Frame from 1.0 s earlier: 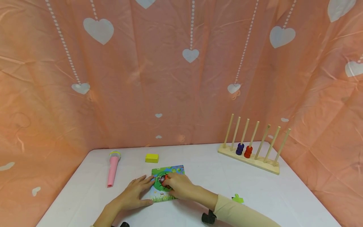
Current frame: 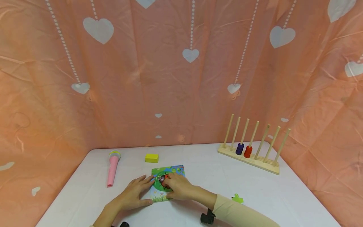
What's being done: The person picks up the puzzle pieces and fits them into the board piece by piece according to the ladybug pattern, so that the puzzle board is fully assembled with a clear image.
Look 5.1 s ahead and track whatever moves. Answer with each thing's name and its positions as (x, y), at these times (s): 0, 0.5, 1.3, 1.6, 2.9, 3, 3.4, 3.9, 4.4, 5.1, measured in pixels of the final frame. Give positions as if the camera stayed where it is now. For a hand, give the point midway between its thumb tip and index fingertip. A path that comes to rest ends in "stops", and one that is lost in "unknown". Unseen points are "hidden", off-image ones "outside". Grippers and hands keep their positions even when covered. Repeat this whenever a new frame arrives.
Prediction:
green puzzle piece with grass corner: (238, 199) (238, 199) (238, 199) (238, 199) (236, 201) (236, 201) (236, 199) (235, 199) (235, 197) (185, 185)
right hand: (162, 193) (162, 197) (162, 213) unknown

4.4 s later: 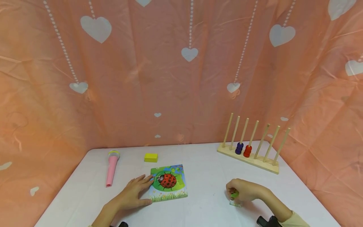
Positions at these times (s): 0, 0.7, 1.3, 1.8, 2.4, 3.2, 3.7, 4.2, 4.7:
green puzzle piece with grass corner: (235, 197) (184, 184) (180, 189) (180, 189) (177, 190) (178, 188) stops
right hand: (230, 200) (177, 186) (171, 188) (176, 187) (173, 193) (173, 191) (175, 203) (178, 208) (178, 209)

